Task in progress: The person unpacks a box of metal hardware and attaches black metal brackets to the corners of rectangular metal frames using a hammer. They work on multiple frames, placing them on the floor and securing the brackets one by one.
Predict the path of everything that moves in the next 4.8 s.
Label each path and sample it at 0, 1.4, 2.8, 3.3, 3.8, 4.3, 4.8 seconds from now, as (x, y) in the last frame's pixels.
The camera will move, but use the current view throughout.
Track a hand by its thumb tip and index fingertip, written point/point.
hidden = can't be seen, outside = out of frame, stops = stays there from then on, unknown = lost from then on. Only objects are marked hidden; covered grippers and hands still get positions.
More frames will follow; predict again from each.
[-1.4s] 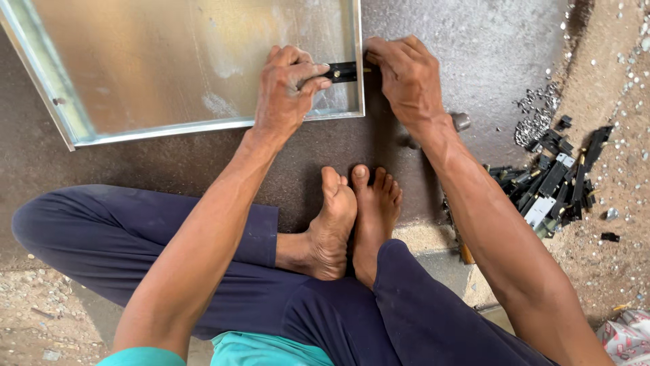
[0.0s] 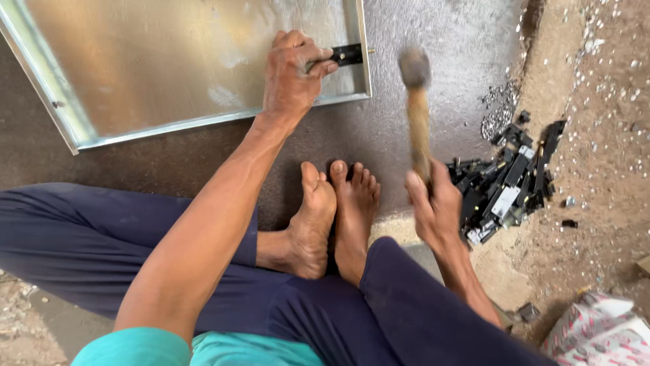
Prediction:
wooden-handled ball-peen hammer: (418, 127) (438, 149) (426, 93) (441, 141) (438, 135) (460, 111) (525, 102)
black latch bracket with brass bolt: (343, 56) (354, 41) stops
thin steel punch rod: hidden hidden (353, 38) (406, 122) (425, 178) stops
thick dark steel punch: hidden hidden outside outside outside (364, 45) (366, 39)
left hand: (335, 64)/(329, 55) outside (345, 37)/(363, 19) outside outside (347, 44)/(369, 28) (350, 42)/(371, 21)
right hand: (414, 176)/(415, 179) (438, 184)/(434, 201) (431, 143)/(432, 163) (445, 174)/(434, 200) (444, 168)/(434, 192) (463, 163)/(448, 187) (477, 168)/(456, 170)

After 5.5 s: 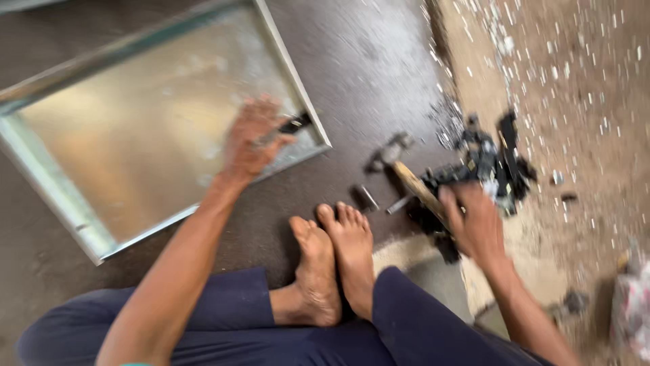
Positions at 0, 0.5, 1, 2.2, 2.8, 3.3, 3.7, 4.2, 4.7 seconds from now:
rectangular sheet-metal frame: (157, 127) (155, 136) (152, 137) (167, 136) (163, 146) (150, 149) (154, 147) (135, 136) (135, 136)
wooden-handled ball-peen hammer: (418, 188) (415, 203) (415, 203) (404, 182) (369, 162) (353, 164) (347, 153) (346, 163) (387, 124)
thick dark steel punch: (366, 197) (395, 226) stops
small steel nail punch: hidden (255, 150) (251, 179) (266, 162) (267, 162) (269, 161) (271, 161) hidden hidden
left hand: (294, 141)/(286, 117) (282, 148)/(276, 131) (265, 181)/(258, 171) (277, 162)/(265, 157) (280, 166)/(274, 160) (280, 164)/(271, 161) (278, 165)/(269, 160) (273, 129)/(261, 125) (281, 105)/(268, 100)
right hand: (445, 193)/(454, 195) (440, 132)/(444, 133) (430, 143)/(436, 145) (387, 186)/(397, 170) (380, 204)/(384, 203) (355, 198)/(363, 217) (351, 195)/(358, 212) (355, 200)/(361, 213) (379, 192)/(374, 207)

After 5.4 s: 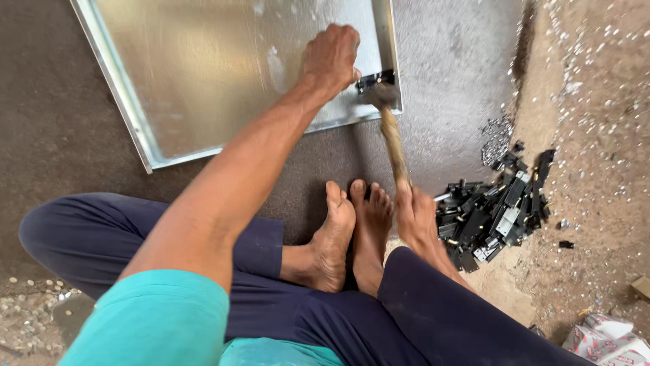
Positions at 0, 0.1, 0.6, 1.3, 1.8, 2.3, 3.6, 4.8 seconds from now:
rectangular sheet-metal frame: (239, 56) (239, 56) (232, 48) (239, 57) (120, 98) (235, 23) (232, 65) (228, 59)
wooden-handled ball-peen hammer: (394, 147) (426, 141) (421, 162) (460, 187) (460, 187) (460, 187) (448, 66) (455, 81)
black latch bracket with brass bolt: (375, 79) (375, 79) (375, 79) outside outside outside stops
left hand: (356, 73)/(346, 61) (357, 74)/(347, 59) (361, 73)/(346, 55) (349, 78)/(325, 52) (193, 165)/(185, 135) (324, 134)/(300, 112) (308, 137)/(295, 152) (301, 125)/(289, 135)
right hand: (410, 181)/(408, 196) (427, 176)/(422, 190) (428, 209)/(424, 210) (369, 136)/(390, 106) (314, 161)/(309, 136) (370, 202)/(379, 161) (430, 65)/(414, 50) (439, 89)/(414, 71)

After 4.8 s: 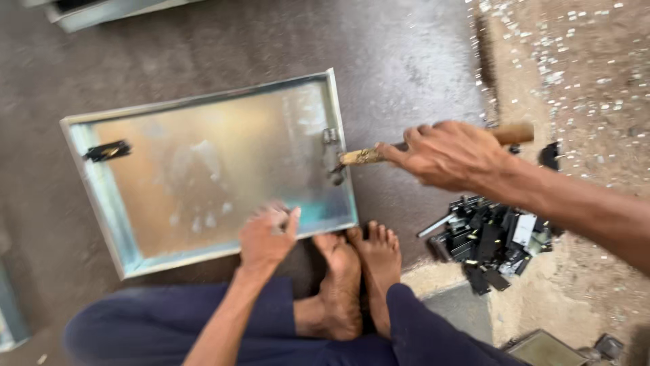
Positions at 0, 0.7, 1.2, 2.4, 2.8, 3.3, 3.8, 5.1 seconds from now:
rectangular sheet-metal frame: (215, 173) (208, 191) (193, 210) (229, 155) (230, 160) (231, 164) (218, 154) (200, 153)
wooden-handled ball-peen hammer: (416, 148) (429, 187) (427, 185) (404, 145) (410, 84) (419, 123) (427, 191) (432, 204)
black latch bracket with brass bolt: (108, 151) (59, 220) (40, 242) (115, 135) (115, 135) (115, 135) (115, 135) (41, 229)
small steel nail punch: hidden hidden hidden hidden hidden hidden (269, 227) (205, 121)
left hand: (293, 202)/(285, 211) (313, 149)/(306, 119) (309, 153)/(304, 126) (313, 218)/(282, 215) (307, 222)/(280, 211) (307, 231)/(279, 219) (299, 230)/(272, 224) (232, 109)/(221, 75)
right hand: (405, 156)/(381, 142) (431, 207)/(442, 184) (429, 204)/(439, 182) (390, 153)/(368, 147) (390, 97)/(399, 89) (425, 108)/(400, 114) (468, 194)/(481, 177) (424, 219)/(442, 200)

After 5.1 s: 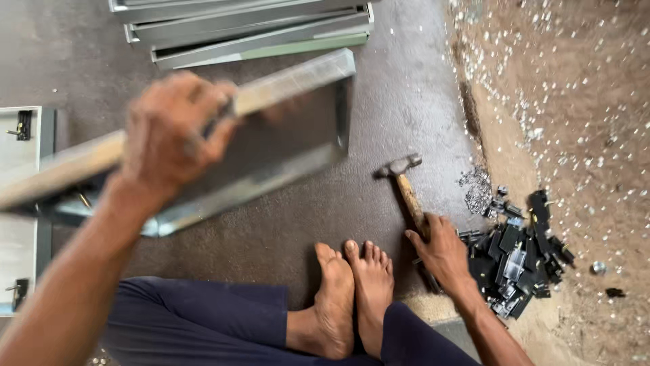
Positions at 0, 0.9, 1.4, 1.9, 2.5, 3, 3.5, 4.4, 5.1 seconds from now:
rectangular sheet-metal frame: (203, 153) (217, 156) (261, 183) (253, 177) (252, 176) (244, 173) (223, 182) (215, 179) (215, 179)
wooden-handled ball-peen hammer: (416, 216) (394, 199) (334, 186) (367, 179) (397, 144) (414, 209) (420, 245) stops
black latch bracket with brass bolt: (79, 195) (135, 196) (159, 196) (155, 146) stops
black latch bracket with brass bolt: hidden hidden hidden hidden hidden hidden hidden (421, 216) (273, 152)
small steel nail punch: (208, 127) (214, 79) hidden hidden hidden hidden hidden hidden hidden
left hand: (230, 119)/(222, 92) (254, 90)/(239, 56) (299, 237)/(285, 241) (269, 225)/(264, 230) (266, 220)/(260, 231) (268, 224)/(256, 223) (286, 245)/(266, 237) (417, 211)/(412, 203) (271, 158)/(267, 145)
right hand: (409, 228)/(425, 210) (385, 215)/(391, 182) (335, 203)/(329, 177) (366, 195)/(355, 169) (391, 153)/(375, 143) (416, 232)/(419, 212) (465, 211)/(478, 198) (454, 221)/(452, 212) (463, 179)/(463, 177)

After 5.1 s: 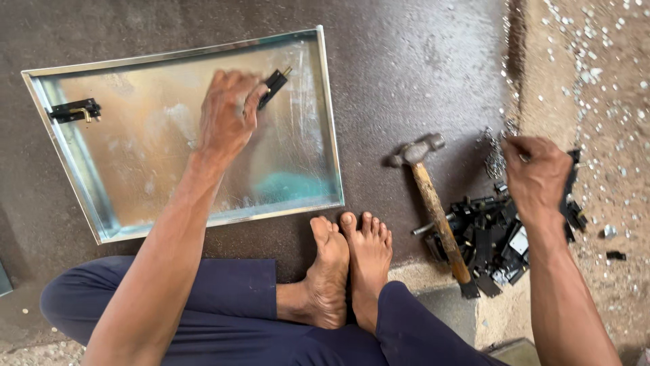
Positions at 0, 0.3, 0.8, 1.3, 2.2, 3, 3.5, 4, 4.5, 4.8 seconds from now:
wooden-handled ball-peen hammer: (437, 211) (437, 211) (437, 211) (437, 211) (396, 125) (396, 117) (517, 94) (486, 132) (552, 93) (381, 90)
black latch bracket with brass bolt: (270, 87) (277, 70) (285, 43) (282, 34) (281, 54) (284, 59) (292, 44) stops
thin steel punch rod: (426, 228) (426, 228) (426, 228) (426, 228) (426, 228) (426, 228) (426, 228) (320, 41) (326, 37) (320, 38)
small steel nail punch: hidden hidden (274, 86) (289, 81) (293, 86) (303, 79) (303, 76) (304, 73) (305, 69) hidden
left hand: (266, 100)/(261, 81) (280, 94)/(283, 64) (304, 81)/(302, 64) (313, 74)/(309, 62) (319, 74)/(312, 67) (319, 76)/(313, 75) (380, 182)/(391, 168) (339, 70)/(341, 65) (330, 48)/(335, 28) (320, 46)/(327, 30)
right hand: (507, 141)/(508, 138) (457, 116)/(454, 111) (344, 58)/(343, 52) (334, 74)/(346, 80) (393, 157)/(402, 169) (386, 145)/(394, 166) (501, 140)/(485, 166) (472, 178)/(461, 203) (454, 142)/(436, 164) (401, 131)/(411, 159)

